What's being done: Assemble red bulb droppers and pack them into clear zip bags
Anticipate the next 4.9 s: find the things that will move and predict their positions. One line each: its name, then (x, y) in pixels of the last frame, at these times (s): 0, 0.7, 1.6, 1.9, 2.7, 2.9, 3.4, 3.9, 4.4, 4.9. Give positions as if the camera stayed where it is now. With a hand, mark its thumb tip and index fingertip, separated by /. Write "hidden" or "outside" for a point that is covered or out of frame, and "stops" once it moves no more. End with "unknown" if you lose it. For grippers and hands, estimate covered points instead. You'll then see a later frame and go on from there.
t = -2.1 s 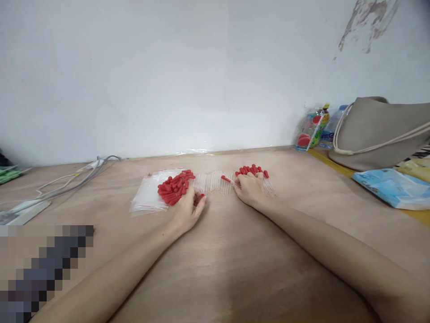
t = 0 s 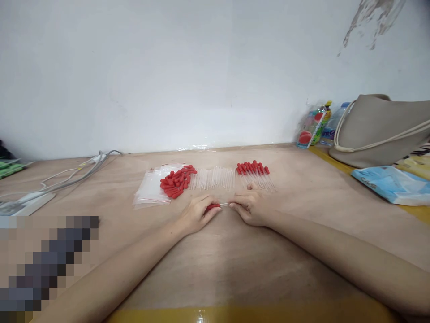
red rubber bulb: (214, 206) (214, 204) (259, 168) hidden hidden hidden hidden hidden hidden hidden
clear dropper tube: hidden hidden hidden hidden (233, 166) (239, 176) (237, 194) (233, 198) (232, 203) (231, 204)
left hand: (219, 208)/(219, 208) (219, 206)/(219, 206) (215, 202)/(216, 201) (216, 203)/(216, 202) (185, 182)/(181, 184) (189, 181)/(185, 182) (219, 205)/(220, 199) (220, 199)/(222, 198) (221, 205)/(225, 205) (222, 206)/(223, 206)
right hand: (232, 203)/(229, 206) (226, 202)/(230, 210) (255, 169)/(258, 174) (240, 172)/(244, 179) (236, 172)/(237, 175) (240, 179)/(238, 177) (243, 196)/(241, 196) (239, 200)/(237, 201) (239, 202)/(235, 204) (237, 203)/(234, 206)

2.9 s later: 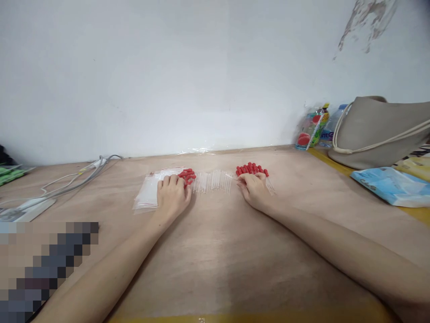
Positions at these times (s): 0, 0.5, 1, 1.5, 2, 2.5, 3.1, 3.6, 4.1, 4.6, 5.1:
red rubber bulb: hidden (215, 206) (217, 201) (221, 207) (219, 207) (217, 209) (250, 160) (268, 170) hidden hidden hidden
clear dropper tube: (239, 179) (237, 197) (232, 202) (232, 207) (231, 207) (228, 208) (257, 167) hidden hidden hidden hidden
left hand: (189, 185)/(185, 186) (219, 209)/(220, 203) (220, 203)/(222, 202) (221, 209)/(225, 209) (221, 210)/(223, 210) (222, 211)/(223, 210) (218, 208)/(219, 206) (218, 209)/(220, 207) (219, 209)/(220, 207) (194, 189)/(190, 189) (204, 195)/(204, 191)
right hand: (240, 182)/(238, 181) (243, 199)/(240, 200) (238, 204)/(237, 205) (239, 205)/(235, 207) (237, 207)/(234, 210) (231, 207)/(236, 214) (257, 169)/(260, 176) (262, 173)/(265, 178) (240, 177)/(244, 184) (231, 179)/(233, 181) (234, 182)/(233, 180)

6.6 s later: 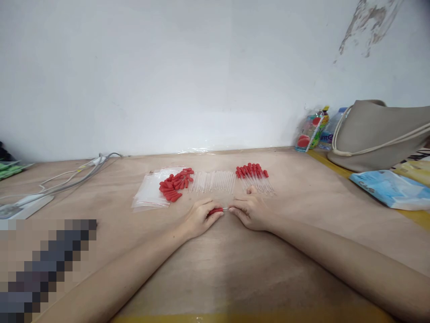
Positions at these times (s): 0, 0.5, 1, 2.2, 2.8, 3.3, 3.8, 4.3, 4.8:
red rubber bulb: (216, 211) (217, 209) (266, 167) hidden hidden hidden hidden hidden hidden
clear dropper tube: (227, 210) (225, 209) (271, 173) hidden hidden hidden hidden hidden hidden
red rubber bulb: hidden hidden hidden hidden hidden hidden (205, 189) (212, 205) (214, 206)
clear dropper tube: hidden hidden hidden hidden hidden hidden (236, 190) (228, 204) (227, 206)
left hand: (222, 212)/(223, 212) (222, 212)/(224, 211) (217, 208)/(218, 203) (189, 186)/(185, 184) (188, 181)/(191, 176) (191, 178)/(193, 178) (200, 193)/(206, 187) (214, 205)/(217, 205) (215, 209)/(218, 207)
right hand: (231, 208)/(233, 213) (228, 208)/(230, 214) (272, 174)/(273, 179) (234, 181)/(235, 183) (234, 182)/(235, 183) (232, 179)/(234, 180) (240, 196)/(237, 193) (235, 207)/(231, 207) (234, 207)/(228, 207)

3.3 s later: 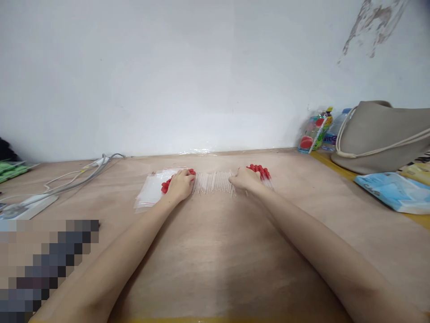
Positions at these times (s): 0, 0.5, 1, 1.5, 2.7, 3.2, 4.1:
red rubber bulb: hidden (207, 191) (214, 207) (215, 207) (215, 212) (236, 170) (236, 174)
clear dropper tube: hidden (238, 191) (230, 205) (229, 207) (226, 211) (241, 177) hidden
left hand: (192, 179)/(195, 179) (202, 194)/(208, 188) (215, 206)/(219, 207) (217, 210)/(220, 208) (221, 216)/(222, 213) (215, 212)/(216, 205) (215, 212)/(215, 209)
right hand: (234, 180)/(236, 181) (243, 198)/(239, 195) (237, 208)/(233, 209) (236, 209)/(229, 208) (230, 212)/(233, 218) (240, 174)/(245, 180) (237, 187)/(239, 188)

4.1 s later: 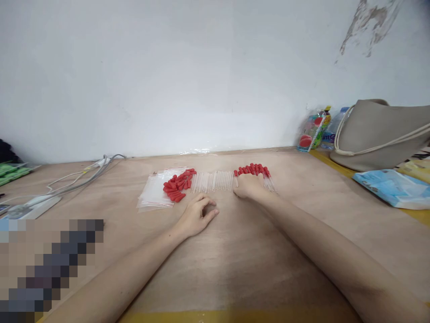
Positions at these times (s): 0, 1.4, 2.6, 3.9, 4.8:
red rubber bulb: hidden (198, 196) (218, 208) (221, 208) (226, 188)
clear dropper tube: hidden (240, 198) (230, 207) (229, 208) (238, 191)
left hand: (216, 211)/(217, 207) (199, 197)/(198, 199) (220, 209)/(222, 210) (223, 212)/(226, 207) (219, 213)/(216, 198)
right hand: (238, 185)/(239, 187) (246, 200)/(249, 203) (236, 208)/(232, 209) (235, 208)/(228, 205) (240, 193)/(240, 195)

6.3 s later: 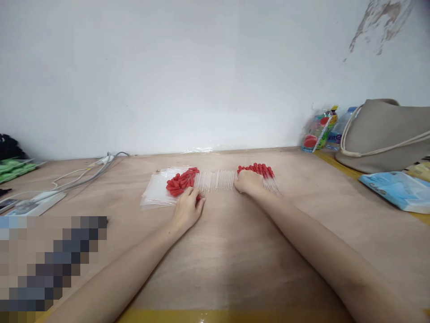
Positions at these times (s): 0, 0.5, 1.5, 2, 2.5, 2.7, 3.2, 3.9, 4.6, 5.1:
red rubber bulb: (202, 198) (216, 204) (223, 206) (224, 211) (224, 208) (224, 210) (222, 215) (222, 213) (254, 166) hidden
clear dropper tube: hidden (237, 191) (233, 206) (233, 210) (232, 208) (232, 209) (231, 213) (230, 211) hidden hidden
left hand: (202, 199)/(202, 199) (210, 209)/(221, 200) (224, 208)/(227, 210) (226, 214)/(226, 212) (225, 211)/(227, 206) (226, 212)/(228, 209) (228, 216)/(229, 215) (226, 214)/(228, 212) (218, 208)/(220, 198) (218, 209)/(221, 203)
right hand: (237, 179)/(239, 180) (245, 194)/(242, 193) (242, 206)/(234, 207) (243, 209)/(237, 211) (239, 209)/(234, 207) (239, 209)/(234, 210) (235, 212)/(235, 217) (232, 210)/(233, 214) (250, 170)/(253, 177) (236, 176)/(240, 178)

